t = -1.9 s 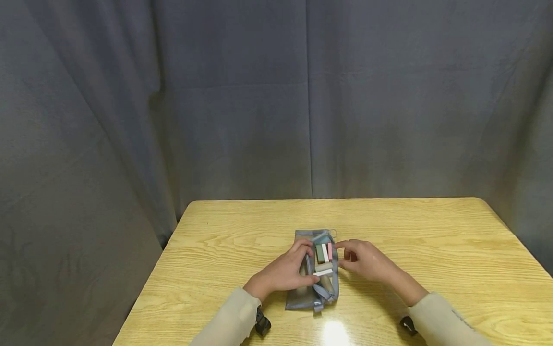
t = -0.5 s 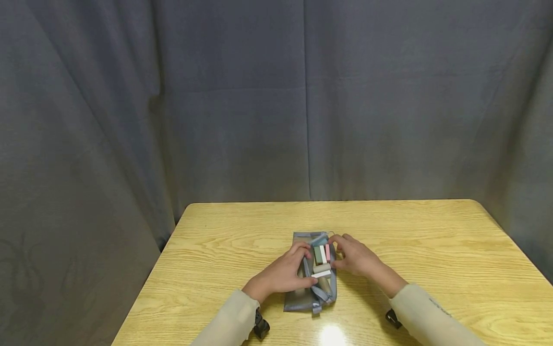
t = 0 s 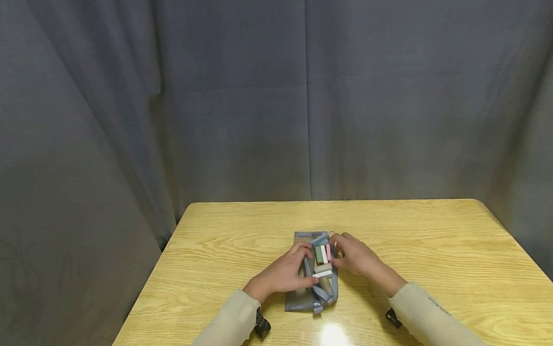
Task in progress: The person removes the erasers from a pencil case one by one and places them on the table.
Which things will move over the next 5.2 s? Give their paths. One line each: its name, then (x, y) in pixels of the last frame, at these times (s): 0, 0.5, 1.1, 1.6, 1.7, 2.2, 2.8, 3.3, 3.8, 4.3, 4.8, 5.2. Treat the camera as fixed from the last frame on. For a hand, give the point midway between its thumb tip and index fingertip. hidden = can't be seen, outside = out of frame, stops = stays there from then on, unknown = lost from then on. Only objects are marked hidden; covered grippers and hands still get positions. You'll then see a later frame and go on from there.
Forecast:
pink eraser: (328, 253) (329, 254) (332, 255) (331, 256) (331, 256) (332, 256) (340, 257) (352, 257) (363, 257) (373, 258) (382, 259) (387, 260)
right hand: (328, 249) (330, 251) (332, 253) (330, 254) (330, 254) (332, 254) (339, 254) (351, 254) (359, 253) (368, 255) (377, 257) (381, 258)

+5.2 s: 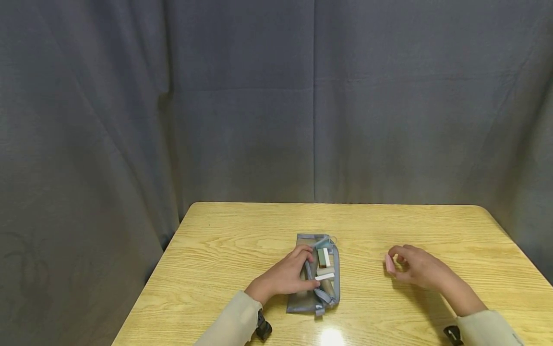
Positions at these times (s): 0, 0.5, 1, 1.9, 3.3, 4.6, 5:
right hand: (384, 261) (388, 261) (384, 261) (385, 261) (357, 247) (338, 249) (334, 250)

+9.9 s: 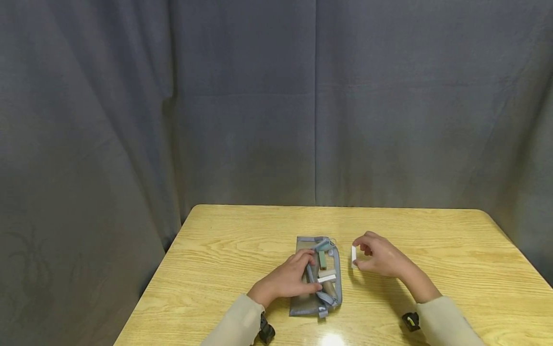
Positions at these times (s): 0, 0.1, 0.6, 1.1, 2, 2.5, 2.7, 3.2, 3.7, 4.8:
white eraser: (353, 255) (357, 255) (369, 257) (377, 263) (373, 264) (375, 263) stops
right hand: (351, 250) (354, 251) (365, 253) (371, 256) (367, 257) (364, 258) (363, 258) (356, 254) (347, 251) (329, 252)

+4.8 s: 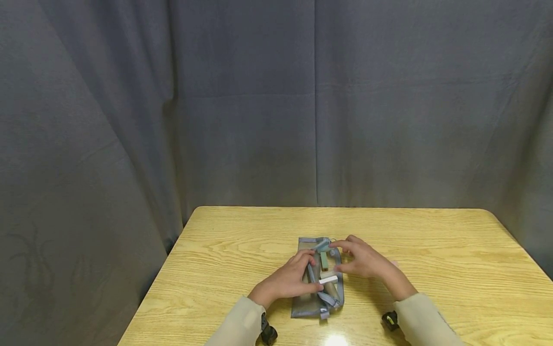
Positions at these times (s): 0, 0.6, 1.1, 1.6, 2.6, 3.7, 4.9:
green eraser: (324, 261) (324, 261) (324, 261) (324, 261) (327, 260) (357, 262) (399, 263)
right hand: (330, 253) (324, 254) (322, 254) (322, 255) (325, 254) (353, 257) (392, 258)

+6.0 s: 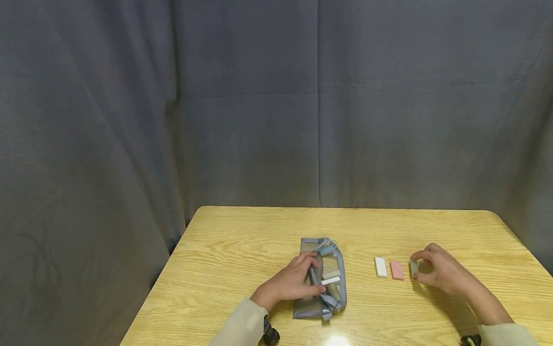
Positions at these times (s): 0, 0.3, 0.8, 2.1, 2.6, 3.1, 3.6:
right hand: (404, 264) (404, 264) (403, 264) (403, 266) (404, 266) (391, 257) (374, 250)

